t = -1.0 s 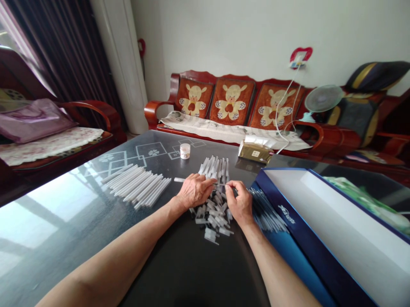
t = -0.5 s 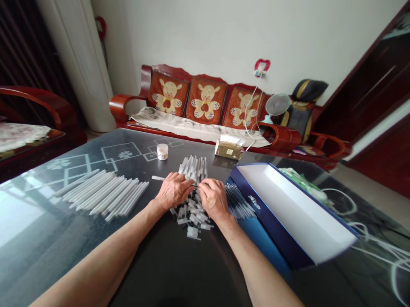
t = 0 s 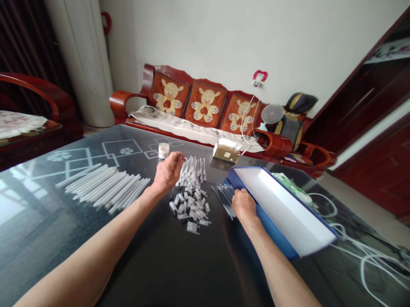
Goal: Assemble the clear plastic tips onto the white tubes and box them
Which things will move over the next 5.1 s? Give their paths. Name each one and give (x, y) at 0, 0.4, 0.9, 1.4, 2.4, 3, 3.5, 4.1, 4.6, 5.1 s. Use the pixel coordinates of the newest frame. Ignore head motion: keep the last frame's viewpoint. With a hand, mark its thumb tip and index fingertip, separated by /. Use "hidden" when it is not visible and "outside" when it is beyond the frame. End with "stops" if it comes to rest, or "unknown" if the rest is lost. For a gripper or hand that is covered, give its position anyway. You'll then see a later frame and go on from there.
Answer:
white plastic pen tube: (172, 164) (174, 168) (189, 181) (190, 183) (185, 185) (175, 181) (174, 180) (113, 168) (112, 168) hidden
left hand: (183, 162)/(184, 158) (181, 162)/(177, 161) (192, 182)/(190, 182) (195, 184)/(191, 183) (196, 182)/(192, 191) (184, 176)/(182, 180) (183, 175)/(182, 175) (127, 165)/(125, 168) (133, 166)/(132, 169) (166, 178)/(166, 180)
right hand: (236, 195)/(235, 196) (211, 179)/(207, 180) (211, 179)/(211, 178) (207, 177)/(206, 178) (217, 176)/(217, 178) (202, 190)/(198, 189) (202, 188)/(200, 187) (203, 186)/(200, 186) stops

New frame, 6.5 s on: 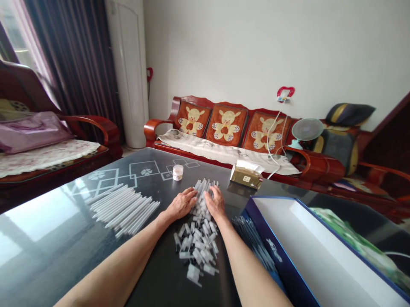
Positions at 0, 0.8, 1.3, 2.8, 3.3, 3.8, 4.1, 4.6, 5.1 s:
white plastic pen tube: hidden hidden hidden hidden hidden (199, 191) (196, 208) (190, 216) (174, 209)
left hand: (196, 198)/(198, 192) (195, 198)/(198, 194) (194, 198)/(196, 194) (186, 194)/(192, 192) (184, 194)/(190, 192) (186, 196)/(195, 192) (184, 208)/(195, 207) (204, 221)/(206, 215) (188, 204)/(190, 199)
right hand: (206, 192)/(208, 187) (207, 193)/(208, 188) (211, 191)/(211, 189) (224, 209)/(223, 205) (223, 208)/(217, 203) (221, 201)/(220, 195) (218, 206)/(218, 205) (214, 213)/(212, 217) (179, 273)/(177, 251)

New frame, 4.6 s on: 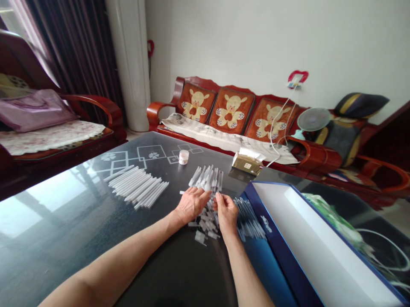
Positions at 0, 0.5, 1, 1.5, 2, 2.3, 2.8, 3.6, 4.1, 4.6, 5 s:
white plastic pen tube: (197, 194) (183, 188) (183, 190) (181, 189) (189, 187) stops
pile of clear plastic caps: (206, 223) (203, 211) (202, 205) (200, 201) stops
left hand: (210, 198)/(211, 194) (196, 184)/(197, 180) (194, 184)/(196, 182) (193, 182)/(194, 179) (201, 190)/(203, 186) (203, 193)/(204, 189) stops
right hand: (219, 192)/(216, 196) (189, 235)/(187, 220) (194, 211)/(194, 206) (187, 209)/(187, 208) (215, 194)/(213, 188) (211, 193)/(210, 191) stops

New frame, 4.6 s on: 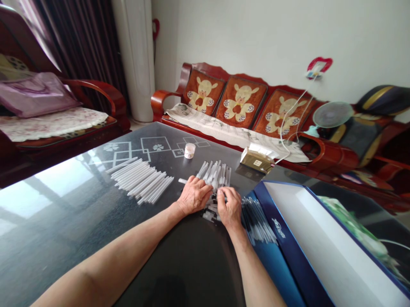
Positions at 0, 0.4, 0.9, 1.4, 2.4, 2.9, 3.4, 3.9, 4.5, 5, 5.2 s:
white plastic pen tube: (196, 186) (196, 186) (194, 186) (195, 185) (192, 183) (192, 183) (208, 180) (216, 193) (205, 189) stops
thin pen refill: hidden hidden (213, 192) (217, 193) (245, 199) hidden hidden hidden hidden hidden hidden
left hand: (212, 193)/(212, 190) (212, 193)/(212, 190) (210, 191)/(209, 189) (213, 194)/(215, 189) (209, 191)/(213, 185) (208, 191)/(214, 186) (214, 198)/(224, 197) (219, 199)/(225, 197) (212, 191)/(214, 187) (212, 191)/(211, 189) (213, 192)/(211, 190)
right hand: (220, 192)/(218, 191) (220, 192)/(218, 190) (219, 195)/(218, 194) (218, 194)/(216, 194) (246, 202)/(243, 201) (240, 208)/(242, 211) (242, 197)/(240, 194) (238, 185)/(238, 188) (221, 187)/(221, 190) (220, 191)/(220, 189) (222, 191)/(221, 189)

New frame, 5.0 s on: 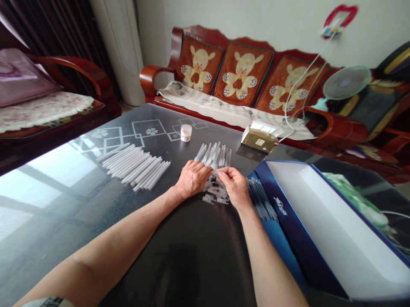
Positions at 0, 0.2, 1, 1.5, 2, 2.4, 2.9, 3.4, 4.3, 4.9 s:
white plastic pen tube: (204, 171) (204, 171) (203, 172) (196, 172) (195, 170) (195, 169) (145, 155) (152, 158) hidden hidden
left hand: (211, 174)/(210, 172) (212, 174)/(210, 173) (211, 173)/(209, 171) (207, 171)/(207, 171) (204, 169)/(205, 166) (205, 169)/(206, 164) (156, 152)/(156, 152) (167, 153)/(167, 151) (199, 155)/(201, 154) (204, 173)/(211, 170)
right hand: (220, 173)/(220, 171) (221, 173)/(221, 171) (219, 169)/(220, 171) (244, 167)/(242, 162) (238, 174)/(236, 178) (230, 174)/(227, 173) (231, 173)/(228, 173) (230, 173)/(228, 173) (232, 173)/(227, 173) (228, 175)/(225, 173)

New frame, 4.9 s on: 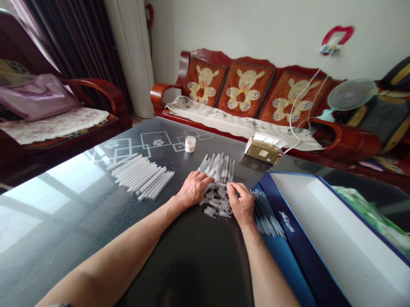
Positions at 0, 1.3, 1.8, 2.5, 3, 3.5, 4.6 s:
white plastic pen tube: (208, 183) (198, 182) (198, 183) (198, 182) (198, 182) (197, 181) (192, 179)
left hand: (206, 183)/(213, 181) (215, 187)/(214, 185) (215, 187)/(214, 186) (215, 187)/(213, 186) (215, 188)/(213, 187) (214, 187)/(211, 187) (210, 184)/(214, 179)
right hand: (229, 186)/(227, 185) (221, 188)/(220, 185) (221, 189)/(220, 186) (221, 188)/(220, 185) (221, 188)/(219, 187) (220, 190)/(219, 190) (240, 192)/(236, 190)

